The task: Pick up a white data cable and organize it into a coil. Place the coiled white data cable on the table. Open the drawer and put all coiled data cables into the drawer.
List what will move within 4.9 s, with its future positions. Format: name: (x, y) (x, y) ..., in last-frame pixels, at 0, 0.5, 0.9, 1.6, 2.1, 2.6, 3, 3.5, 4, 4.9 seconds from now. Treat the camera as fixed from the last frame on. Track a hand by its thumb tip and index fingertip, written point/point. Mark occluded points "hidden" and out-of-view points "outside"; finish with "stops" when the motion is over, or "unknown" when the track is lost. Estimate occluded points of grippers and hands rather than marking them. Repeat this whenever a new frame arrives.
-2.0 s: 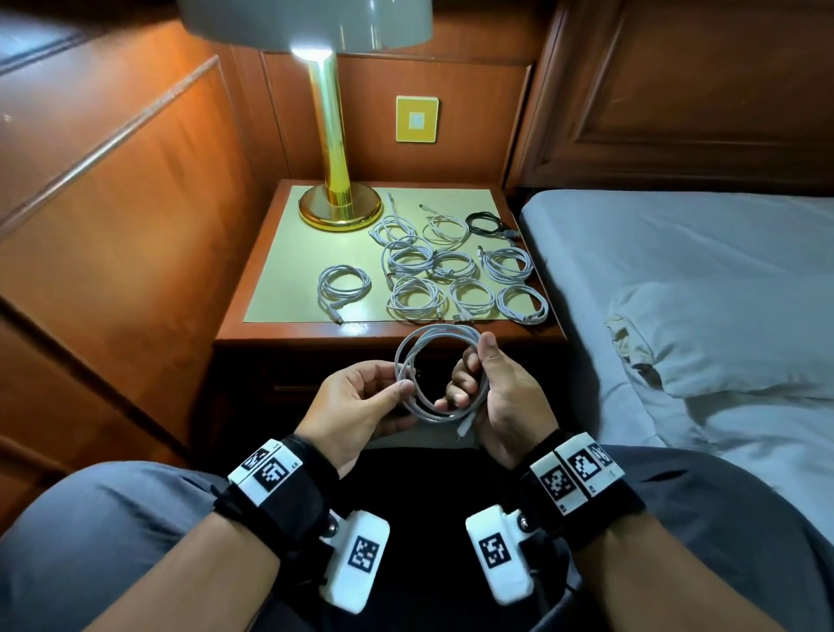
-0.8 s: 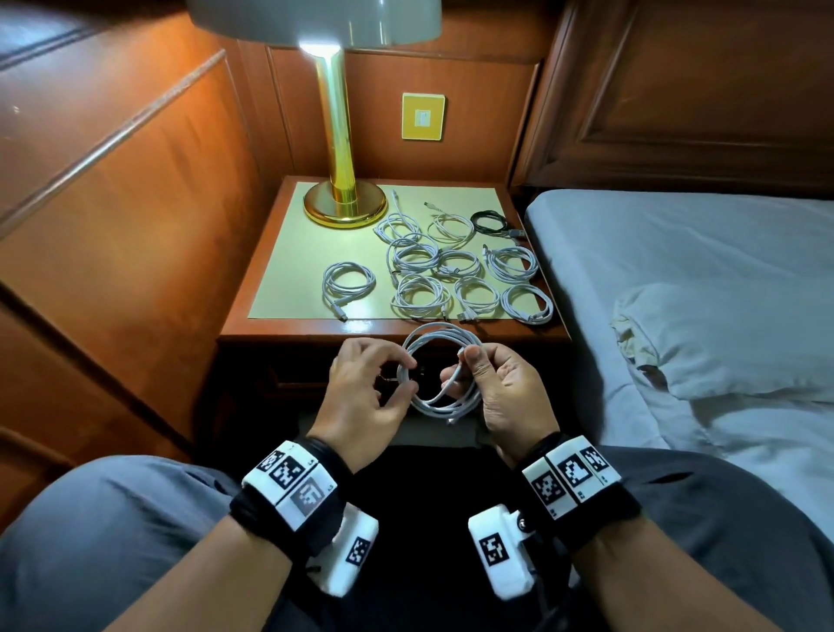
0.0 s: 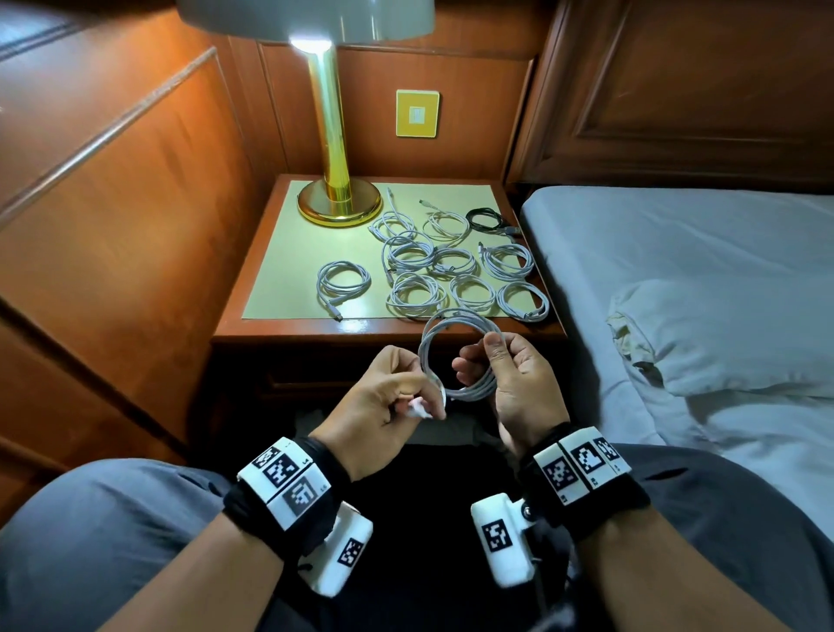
grey-white coiled cable: (460, 356) (452, 344) (434, 348) (402, 331) (290, 274) (272, 286) (274, 276) (273, 291) stops
wooden nightstand drawer: (386, 367) (386, 367) (386, 367) (386, 367) (386, 367) (386, 367) (386, 367) (392, 371) (396, 382) (391, 431)
left hand: (416, 408)/(439, 417) (404, 361)/(400, 359) (414, 367)/(411, 373) (393, 352)/(389, 352) (274, 286)/(278, 292) (279, 283)/(262, 298) (301, 276)/(290, 270) (430, 399)/(420, 378) (433, 425)/(413, 410) (386, 448)/(366, 436)
right hand: (491, 334)/(477, 344) (490, 334)/(469, 330) (473, 350)/(452, 345) (464, 351)/(475, 347) (454, 299)/(463, 288) (367, 304)/(375, 294) (373, 317)/(382, 313) (471, 350)/(481, 334) (478, 367)/(489, 327) (453, 427)/(467, 429)

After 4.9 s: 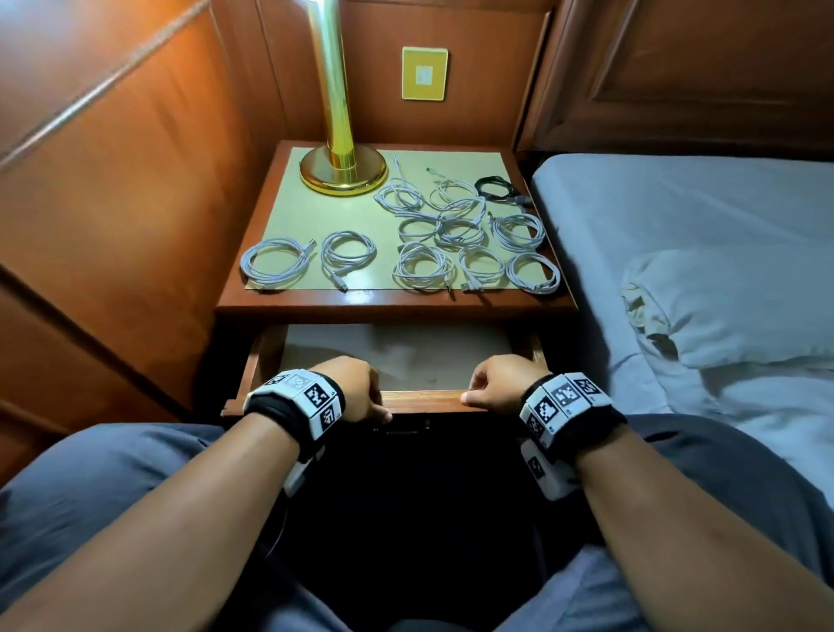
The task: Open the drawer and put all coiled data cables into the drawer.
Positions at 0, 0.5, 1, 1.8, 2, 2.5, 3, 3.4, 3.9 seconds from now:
grey-white coiled cable: (275, 262) (272, 258) (313, 291) (329, 380) stops
white coiled cable: (348, 251) (348, 251) (348, 251) (348, 250) (351, 265) (360, 325) (392, 364) (383, 381) (383, 381)
white coiled cable: (422, 267) (422, 267) (422, 267) (418, 263) (416, 274) (410, 322) (436, 355) (434, 386) (434, 386)
left hand: (392, 418)/(372, 407) (333, 278)/(322, 274) (312, 314)/(297, 317) (353, 281)/(342, 253) (352, 282)/(339, 276) (357, 349)/(338, 344) (391, 376)/(376, 366) (386, 349)/(377, 349) (469, 304)/(478, 264)
right hand: (460, 398)/(474, 400) (431, 355)/(443, 358) (406, 328)/(415, 332) (417, 298)/(416, 263) (414, 301)/(410, 284) (429, 347)/(423, 337) (452, 367)/(446, 361) (434, 330)/(438, 333) (528, 303)/(526, 283)

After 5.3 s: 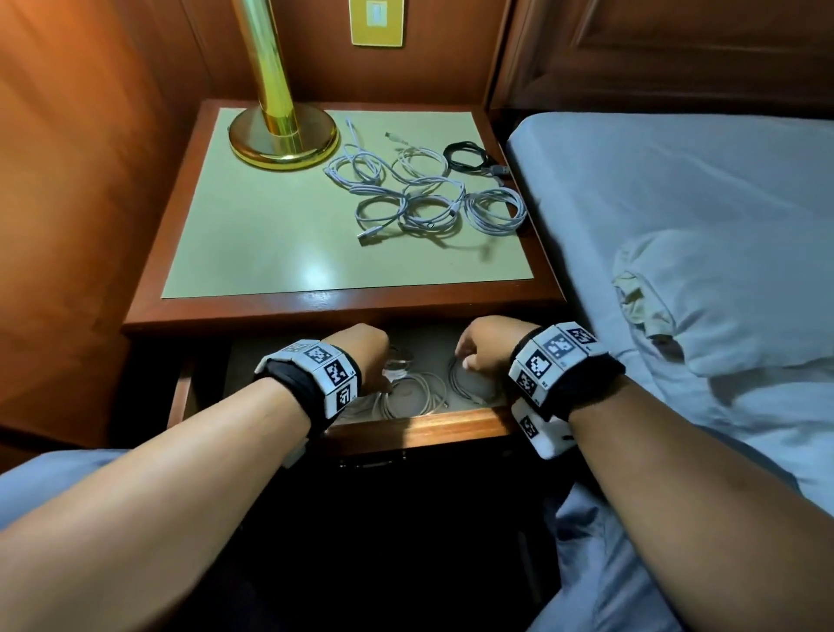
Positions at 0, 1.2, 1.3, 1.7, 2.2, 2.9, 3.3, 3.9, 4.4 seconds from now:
white coiled cable with long end: (382, 214) (367, 227) (360, 234) (338, 238) (351, 244) (330, 286) (304, 378) (297, 387) (288, 388)
small white coiled cable: (431, 215) (421, 207) (424, 210) (424, 210) (415, 214) (422, 286) (444, 368) (442, 385) (451, 380)
left hand: (383, 380)/(370, 367) (352, 250)/(350, 246) (343, 266)/(343, 259) (329, 273)/(347, 194) (354, 269)/(362, 249) (311, 322)/(332, 301) (273, 377)/(280, 362) (277, 392)/(270, 382) (245, 368)/(253, 376)
right hand: (463, 359)/(459, 358) (413, 212)/(407, 199) (398, 221)/(390, 210) (357, 276)/(355, 274) (414, 245)/(409, 206) (431, 310)/(429, 292) (451, 374)/(442, 362) (438, 388)/(439, 384) (428, 363)/(430, 354)

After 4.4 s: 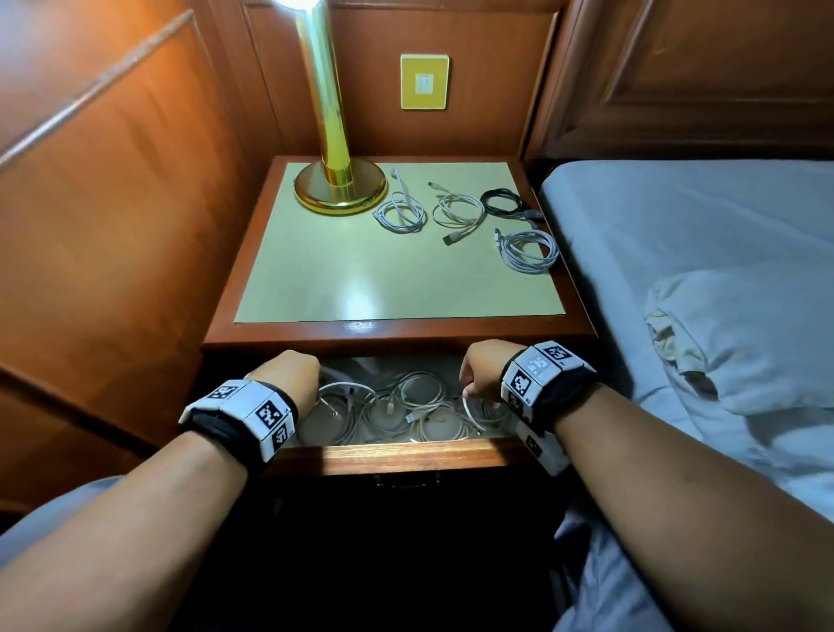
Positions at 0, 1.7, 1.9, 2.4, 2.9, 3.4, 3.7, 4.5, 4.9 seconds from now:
thick white coiled cable: (528, 250) (507, 287) (501, 303) (412, 372) (423, 407) (426, 415) stops
white coiled cable with protruding plug: (400, 214) (400, 214) (400, 214) (400, 214) (400, 214) (400, 214) (400, 214) (382, 273) (347, 352)
thin cream coiled cable: (459, 214) (417, 265) (379, 282) (365, 373) (351, 404) (367, 402) (367, 402) (367, 402) hidden
black coiled cable: (502, 203) (502, 203) (502, 203) (502, 203) (502, 203) (502, 203) (502, 203) (495, 266) (440, 371)
left hand: (299, 387)/(304, 395) (413, 286)/(412, 283) (350, 308)/(359, 307) (326, 406)/(337, 405) (353, 432)/(333, 419) (365, 302)/(353, 285) (398, 260)/(406, 199) (357, 288)/(359, 289) (337, 389)/(329, 390)
right hand: (463, 390)/(465, 383) (517, 307)/(521, 313) (507, 326)/(510, 327) (416, 391)/(421, 386) (419, 395)/(420, 383) (499, 305)/(517, 278) (485, 271)/(520, 210) (504, 286)/(510, 280) (453, 388)/(462, 385)

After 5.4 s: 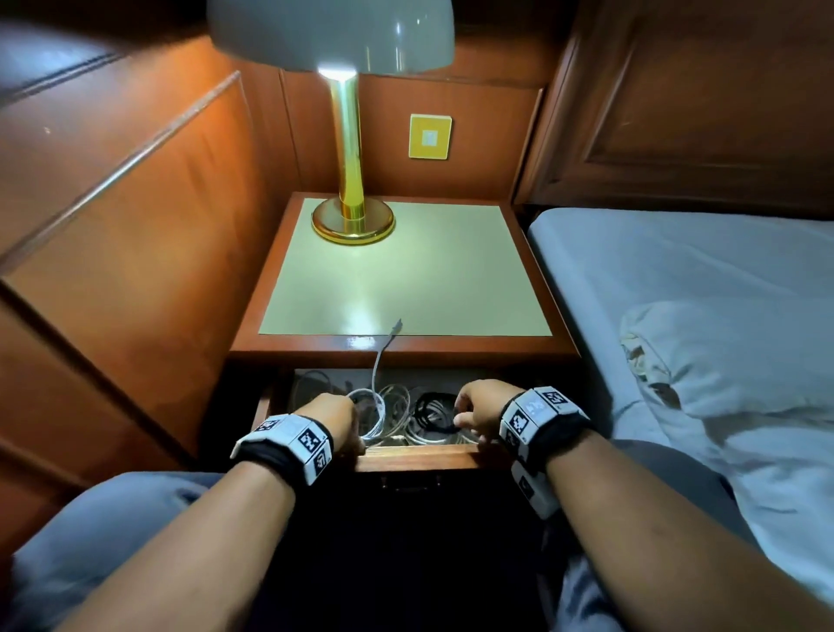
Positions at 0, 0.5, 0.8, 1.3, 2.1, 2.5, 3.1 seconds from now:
white coiled cable with protruding plug: (366, 413) (381, 412) (387, 412) (394, 412) (386, 414) hidden hidden
wooden nightstand drawer: (410, 459) (410, 459) (410, 459) (410, 459) (399, 460) (405, 412) (407, 381)
left hand: (367, 443)/(352, 439) (375, 417)/(388, 376) (395, 414)/(386, 376) (389, 427)/(387, 415) (364, 494)/(366, 390) (373, 422)/(363, 329) (354, 368)/(378, 314)
right hand: (453, 419)/(459, 413) (448, 424)/(454, 413) (441, 419)/(448, 407) (441, 421)/(449, 408) (441, 484)/(417, 360) (435, 427)/(438, 324) (448, 369)/(435, 329)

